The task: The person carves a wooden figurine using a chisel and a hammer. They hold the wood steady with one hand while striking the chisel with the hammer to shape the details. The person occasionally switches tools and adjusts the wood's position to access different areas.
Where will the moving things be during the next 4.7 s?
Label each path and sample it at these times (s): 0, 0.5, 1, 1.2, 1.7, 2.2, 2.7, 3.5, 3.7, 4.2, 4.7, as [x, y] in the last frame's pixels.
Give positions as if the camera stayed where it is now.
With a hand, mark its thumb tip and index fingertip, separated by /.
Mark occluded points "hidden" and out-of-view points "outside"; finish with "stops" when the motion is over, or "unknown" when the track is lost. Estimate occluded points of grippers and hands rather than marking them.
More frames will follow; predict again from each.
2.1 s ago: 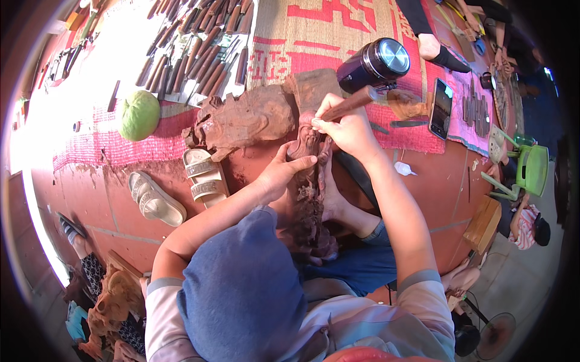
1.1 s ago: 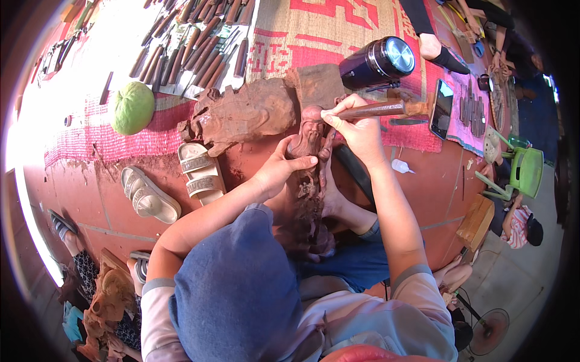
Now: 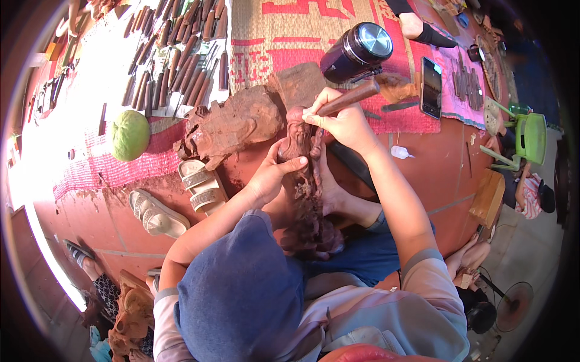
wooden-handled chisel: [341, 102] [329, 103] [333, 99] [332, 103] [346, 111] [332, 92] [350, 95] [343, 103] [343, 104] [300, 95] [350, 117]
right hand: [306, 117]/[315, 114] [303, 119]/[309, 115] [303, 118]/[310, 114] [305, 118]/[311, 116] [312, 121]/[316, 118] [304, 115]/[312, 113] [313, 110]/[320, 108] [309, 117]/[316, 115] [310, 118]/[315, 116] [294, 120]/[297, 119] [312, 121]/[319, 120]

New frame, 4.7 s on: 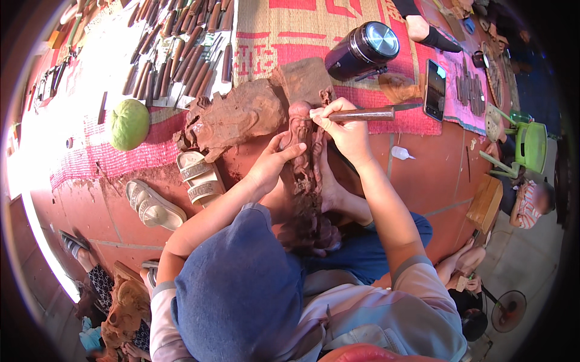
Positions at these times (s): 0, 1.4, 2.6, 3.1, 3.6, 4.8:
wooden-handled chisel: [353, 115] [366, 108] [351, 123] [348, 120] [358, 136] [306, 169]
left hand: [302, 144]/[292, 134] [305, 136]/[296, 126] [303, 141]/[291, 131] [301, 135]/[297, 127] [295, 121]/[299, 123] [327, 211]/[344, 206]
right hand: [315, 117]/[322, 116] [335, 109]/[341, 102] [323, 114]/[333, 114] [312, 118]/[321, 119] [326, 118]/[337, 119] [355, 145]/[359, 134]

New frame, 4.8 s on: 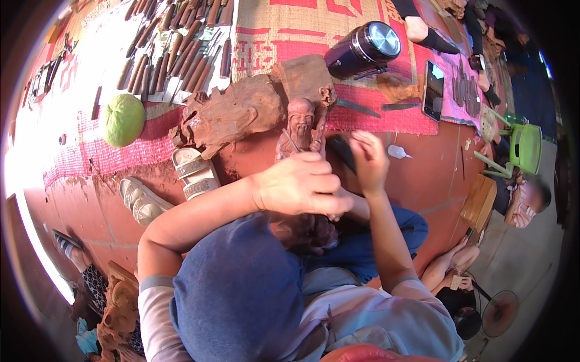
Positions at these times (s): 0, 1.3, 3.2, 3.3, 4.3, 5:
wooden-handled chisel: [308, 167] [305, 169] [300, 163] [301, 162] [359, 134] [352, 125]
long black mallet: [352, 163] [387, 178] [368, 208] [366, 214] [414, 174] [412, 153]
left hand: [328, 209]/[346, 204] [327, 185]/[310, 187] [316, 161]/[305, 177] [317, 163]/[305, 177] [383, 162]/[397, 145] [381, 142]/[387, 124]
right hand: [354, 144]/[358, 134] [379, 192]/[390, 182] [379, 180]/[383, 175] [379, 180]/[383, 175] [391, 183]/[405, 168] [391, 172]/[401, 159]

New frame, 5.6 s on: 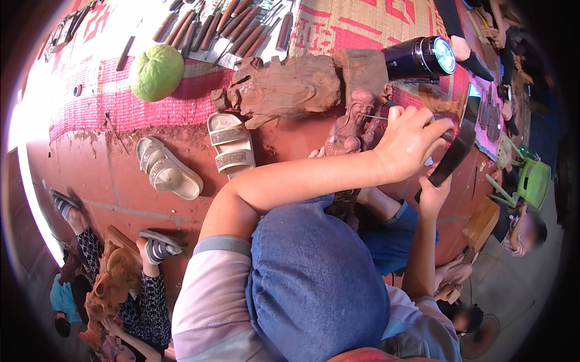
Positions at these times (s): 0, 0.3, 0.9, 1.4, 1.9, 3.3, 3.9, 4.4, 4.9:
wooden-handled chisel: [410, 127] [406, 126] [410, 120] [410, 118] [408, 104] [380, 63] [367, 60] [428, 165] [410, 128]
long black mallet: [453, 154] [447, 166] [450, 163] [453, 150] [456, 153] [448, 154] [394, 182] [395, 187] [395, 187]
left hand: [437, 142]/[446, 126] [432, 153]/[439, 137] [435, 138]/[439, 123] [436, 137]/[443, 121] [430, 115]/[436, 102] [393, 59]/[391, 43] [374, 72]/[375, 48] [427, 180]/[442, 169] [429, 169]/[444, 143]
right hand: [422, 175]/[435, 162] [417, 178]/[432, 167] [423, 173]/[433, 160] [418, 172]/[431, 159] [422, 169]/[435, 158] [410, 183]/[422, 171] [385, 202]/[397, 195] [397, 145]/[408, 133] [381, 117]/[392, 101]

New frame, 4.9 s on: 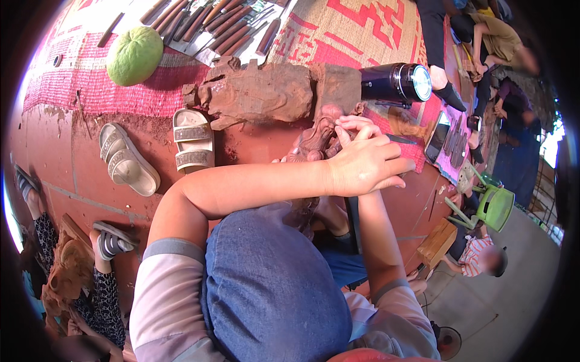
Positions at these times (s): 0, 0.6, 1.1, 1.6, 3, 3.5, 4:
wooden-handled chisel: [377, 148] [381, 130] [381, 122] [374, 104] [375, 96] [364, 91] [349, 82]
carved wooden figurine: [309, 161] [309, 161] [309, 161] [309, 161] [309, 161] [309, 161] [315, 172]
left hand: [392, 188]/[409, 165] [407, 156]/[414, 134] [410, 136]/[417, 117] [403, 106]/[402, 89] [378, 111]/[384, 93] [318, 85]/[312, 75] [301, 165]/[287, 140]
right hand: [349, 134]/[362, 120] [347, 114]/[358, 101] unknown

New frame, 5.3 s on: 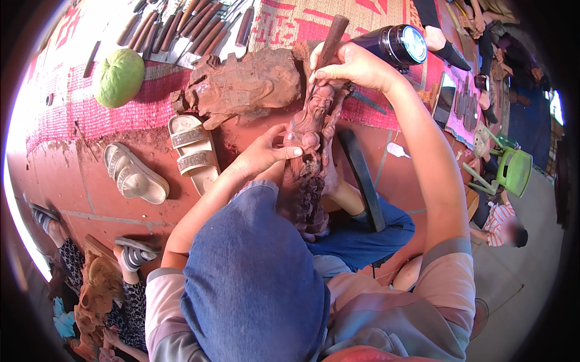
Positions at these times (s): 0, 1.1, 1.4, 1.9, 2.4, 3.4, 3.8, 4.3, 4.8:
wooden-handled chisel: [325, 54] [318, 61] [317, 62] [374, 111] [331, 159] [346, 131] [356, 148] [353, 148] [347, 150]
left hand: [302, 151]/[291, 126] [301, 151]/[289, 126] [301, 151]/[291, 125] [302, 151]/[291, 126] [301, 151]/[293, 127] [386, 151]/[355, 150] [384, 205]/[396, 188] [366, 180]/[383, 172] [365, 178]/[385, 164]
right hand: [317, 77]/[315, 72] [314, 87]/[309, 80] [317, 90]/[311, 85] [342, 104]/[350, 96] [317, 138]/[319, 132] [314, 106]/[329, 95] [328, 150]/[343, 134] [343, 174]/[358, 158] [348, 181]/[364, 167]

